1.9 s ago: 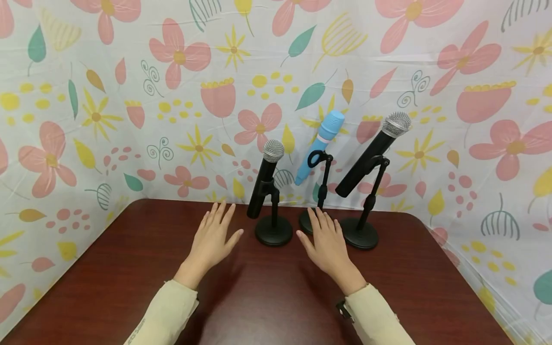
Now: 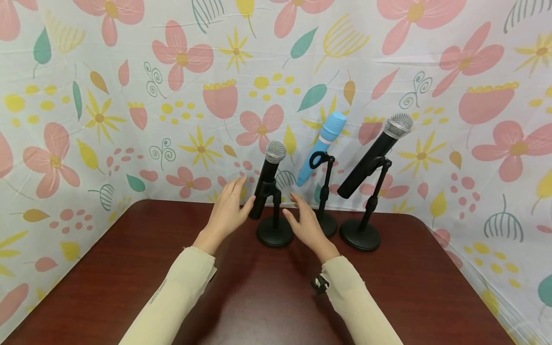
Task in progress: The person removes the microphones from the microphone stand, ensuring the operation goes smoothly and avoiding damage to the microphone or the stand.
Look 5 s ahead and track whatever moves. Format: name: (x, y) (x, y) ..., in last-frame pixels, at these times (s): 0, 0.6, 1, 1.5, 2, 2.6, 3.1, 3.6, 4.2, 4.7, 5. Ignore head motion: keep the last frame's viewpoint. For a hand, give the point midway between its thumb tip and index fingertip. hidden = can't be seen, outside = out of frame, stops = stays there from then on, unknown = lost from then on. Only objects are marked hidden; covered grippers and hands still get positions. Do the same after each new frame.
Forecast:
black microphone with silver head: (266, 179) (266, 179) (266, 179) (266, 178) (266, 179) (261, 178) (256, 180) (247, 184) stops
short black microphone stand: (276, 216) (276, 216) (276, 216) (275, 216) (275, 216) (272, 217) (266, 221) (259, 229) (258, 232) (260, 229) (261, 227)
left hand: (260, 187) (269, 174) (275, 169) (277, 169) (278, 169) (273, 167) (268, 169) (260, 178) (258, 180) (260, 178) (261, 177)
right hand: (296, 201) (290, 200) (286, 203) (283, 208) (283, 208) (280, 210) (273, 214) (265, 220) stops

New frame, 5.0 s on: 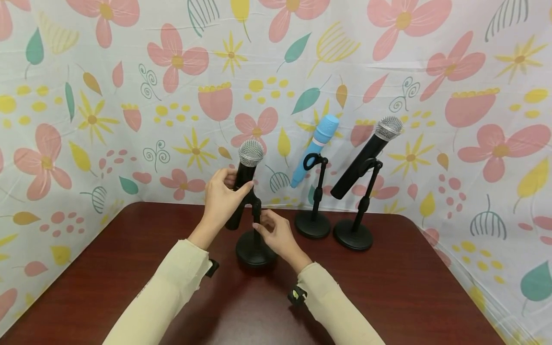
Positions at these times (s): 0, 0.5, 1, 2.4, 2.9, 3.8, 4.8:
black microphone with silver head: (242, 183) (241, 181) (241, 179) (233, 167) (226, 163) (209, 175) (210, 214)
short black microphone stand: (256, 227) (257, 226) (257, 225) (255, 224) (255, 224) (260, 217) (258, 212)
left hand: (256, 178) (256, 176) (254, 172) (243, 159) (232, 150) (219, 164) (217, 194)
right hand: (262, 221) (262, 220) (262, 220) (261, 220) (262, 220) (266, 213) (265, 208)

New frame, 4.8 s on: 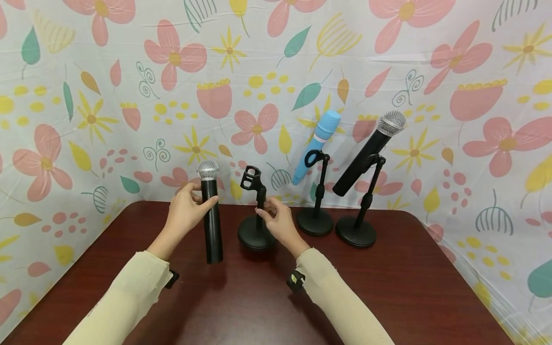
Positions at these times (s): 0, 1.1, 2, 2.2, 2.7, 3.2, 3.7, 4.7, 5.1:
black microphone with silver head: (211, 213) (212, 247) (213, 268) (212, 270) (211, 276) (212, 279) stops
short black microphone stand: (260, 211) (258, 209) (258, 210) (258, 210) (257, 210) (255, 209) (252, 209) (240, 208) (239, 208)
left hand: (217, 193) (223, 226) (227, 246) (227, 249) (226, 253) (226, 256) stops
right hand: (266, 206) (265, 204) (264, 206) (264, 205) (262, 204) (260, 203) (258, 203) (246, 202) (245, 203)

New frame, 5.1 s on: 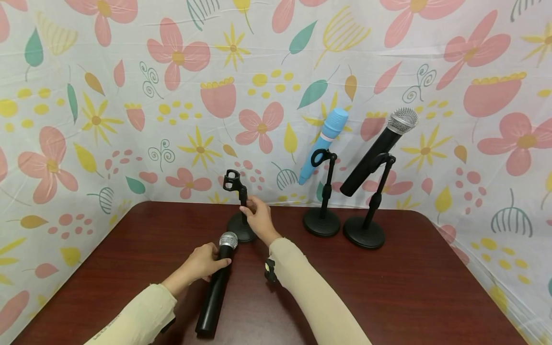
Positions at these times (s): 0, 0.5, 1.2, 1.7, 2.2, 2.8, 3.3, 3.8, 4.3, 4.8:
black microphone with silver head: (218, 283) (218, 283) (217, 285) (214, 296) stops
left hand: (233, 260) (233, 259) (232, 257) (230, 250) (233, 243) (241, 234) (253, 227) (262, 221) (268, 222) (273, 223)
right hand: (250, 203) (250, 203) (251, 203) (254, 204) (265, 204) (281, 203) (293, 201) (308, 195) (323, 188) (328, 187)

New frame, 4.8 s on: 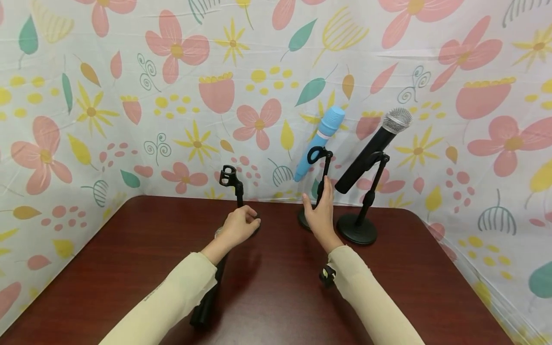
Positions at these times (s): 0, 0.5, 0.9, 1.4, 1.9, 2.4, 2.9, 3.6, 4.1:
light blue microphone: (317, 143) (317, 143) (317, 143) (317, 143) (317, 143) (317, 143) (317, 143) (317, 143) (281, 151)
tall black microphone stand: (322, 189) (322, 189) (322, 189) (322, 188) (322, 188) (319, 189) (309, 190) (296, 195) (290, 200)
left hand: (268, 218) (274, 215) (278, 213) (281, 207) (288, 187) (294, 169) (293, 160) (287, 146) (289, 145)
right hand: (323, 184) (326, 184) (330, 183) (331, 183) (331, 183) (327, 183) (317, 185) (303, 191) (298, 198)

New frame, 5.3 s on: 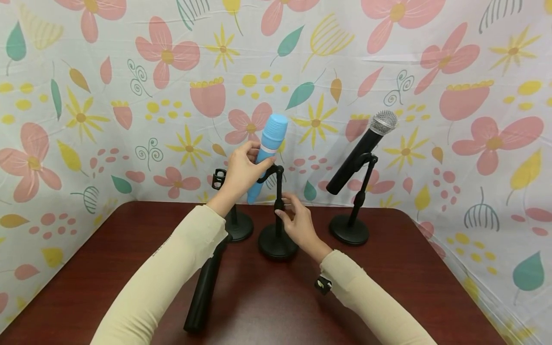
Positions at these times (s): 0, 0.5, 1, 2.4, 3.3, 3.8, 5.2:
light blue microphone: (266, 157) (265, 151) (266, 148) (260, 114) (232, 93) (240, 137) (245, 208)
tall black microphone stand: (279, 205) (277, 205) (278, 205) (280, 200) (291, 196) (293, 194) (287, 192)
left hand: (279, 154) (278, 146) (278, 142) (271, 111) (246, 89) (251, 129) (253, 190)
right hand: (286, 203) (285, 203) (285, 203) (287, 197) (297, 192) (300, 190) (295, 189)

